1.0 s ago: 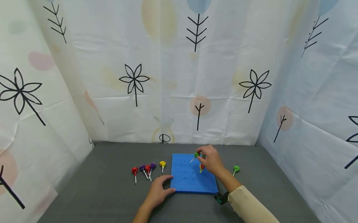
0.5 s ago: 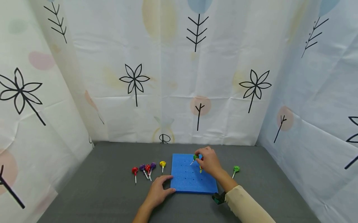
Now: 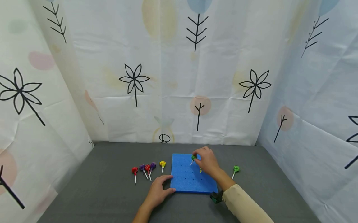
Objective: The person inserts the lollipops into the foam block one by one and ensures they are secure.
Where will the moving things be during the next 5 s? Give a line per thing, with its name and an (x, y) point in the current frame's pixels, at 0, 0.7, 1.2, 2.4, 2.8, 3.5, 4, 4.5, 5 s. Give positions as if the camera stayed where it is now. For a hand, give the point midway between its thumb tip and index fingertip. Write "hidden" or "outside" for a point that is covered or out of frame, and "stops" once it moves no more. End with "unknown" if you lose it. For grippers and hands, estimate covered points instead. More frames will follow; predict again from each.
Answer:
right hand: (193, 158) (190, 159) (191, 158) (212, 162) (219, 165) (228, 166) (232, 167) stops

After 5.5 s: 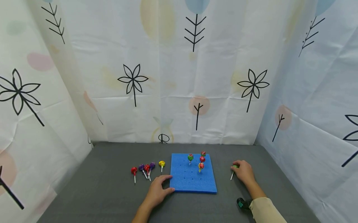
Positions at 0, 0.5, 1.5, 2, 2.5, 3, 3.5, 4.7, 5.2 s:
green lollipop: (234, 167) (233, 166) (222, 155) (216, 152) (211, 152) (207, 153) (203, 155) (196, 161) (194, 161)
right hand: (233, 168) (231, 166) (220, 154) (213, 152) (208, 151) (203, 153) (199, 155) (193, 163) (191, 165)

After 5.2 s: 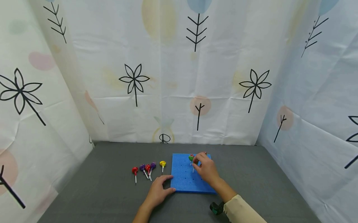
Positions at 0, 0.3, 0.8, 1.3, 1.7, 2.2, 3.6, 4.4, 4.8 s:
right hand: (192, 166) (192, 166) (192, 165) (192, 164) (193, 160) (200, 157) (212, 167) (212, 173) (211, 173)

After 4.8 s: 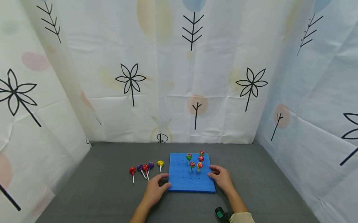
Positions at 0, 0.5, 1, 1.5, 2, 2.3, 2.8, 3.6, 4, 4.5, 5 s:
yellow lollipop: (161, 164) (161, 164) (161, 164) (161, 164) (161, 164) (161, 164) (161, 164) (160, 163) (161, 165) (162, 163) (165, 156)
left hand: (169, 181) (167, 178) (167, 172) (166, 165) (166, 161) (166, 160) (165, 161) (162, 163) (162, 165) (163, 164) (165, 157)

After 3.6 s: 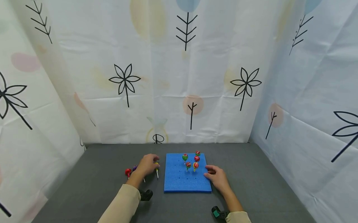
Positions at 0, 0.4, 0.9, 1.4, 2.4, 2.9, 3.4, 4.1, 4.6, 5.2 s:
yellow lollipop: (156, 164) (157, 166) (158, 164) (160, 157) (165, 151) (168, 152) (170, 152) (173, 154) (175, 155) (178, 155)
left hand: (158, 164) (158, 166) (158, 165) (161, 158) (165, 151) (167, 151) (169, 152) (172, 154) (176, 155) (178, 157)

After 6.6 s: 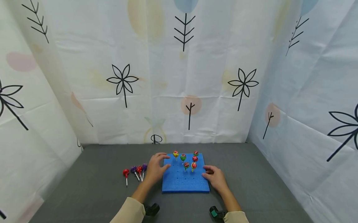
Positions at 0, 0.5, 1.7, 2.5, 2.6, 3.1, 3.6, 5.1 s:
red lollipop: (126, 173) (126, 173) (126, 173) (126, 173) (126, 173) (126, 173) (124, 171) (128, 165)
left hand: (169, 162) (165, 167) (144, 164) (131, 166) (130, 166) (127, 169) (127, 171) (130, 164)

